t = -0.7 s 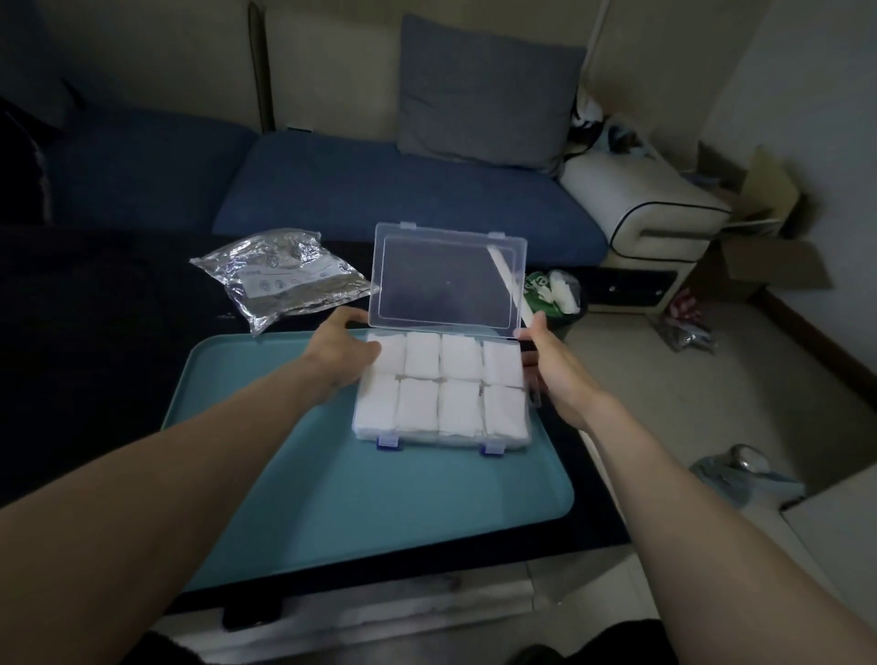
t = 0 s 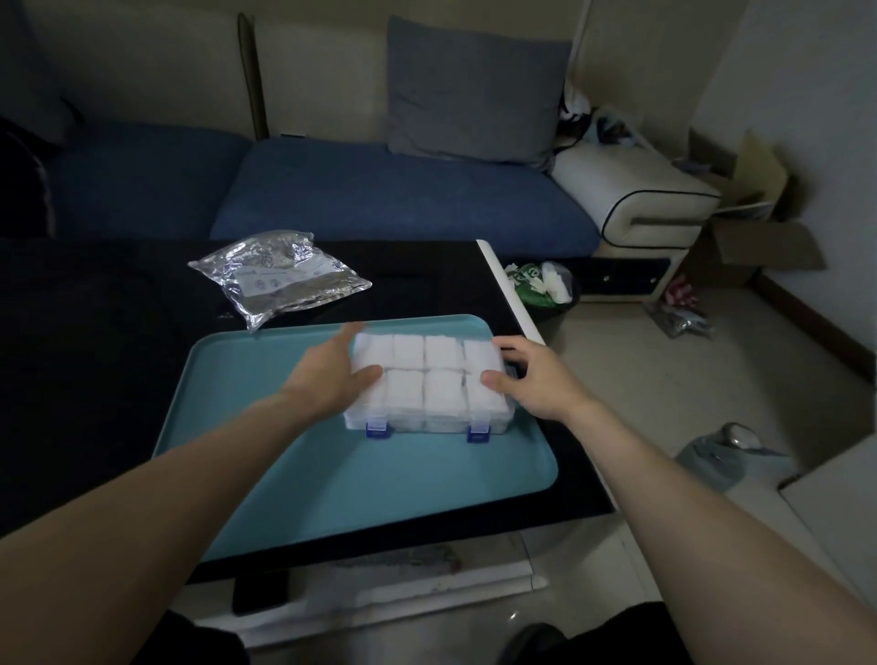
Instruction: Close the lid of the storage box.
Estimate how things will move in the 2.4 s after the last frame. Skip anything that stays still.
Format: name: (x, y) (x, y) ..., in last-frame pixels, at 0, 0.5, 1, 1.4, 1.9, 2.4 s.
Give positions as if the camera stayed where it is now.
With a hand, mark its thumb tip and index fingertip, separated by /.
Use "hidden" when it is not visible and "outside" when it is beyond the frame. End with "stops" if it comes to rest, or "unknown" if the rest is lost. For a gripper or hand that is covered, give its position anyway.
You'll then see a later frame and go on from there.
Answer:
clear plastic storage box with white pads: (428, 383) (424, 380) (425, 367) stops
silver foil bag: (278, 276) (278, 276) (278, 276) (278, 276) (278, 276) (303, 270)
left hand: (377, 365)/(363, 327) (387, 396)/(380, 361) (371, 421)/(384, 345) (386, 394)/(387, 363) (376, 348)/(363, 354) (324, 314)/(315, 312)
right hand: (480, 380)/(491, 344) (460, 418)/(468, 366) (462, 437)/(471, 355) (463, 417)/(467, 372) (471, 391)/(468, 362) (390, 332)/(399, 314)

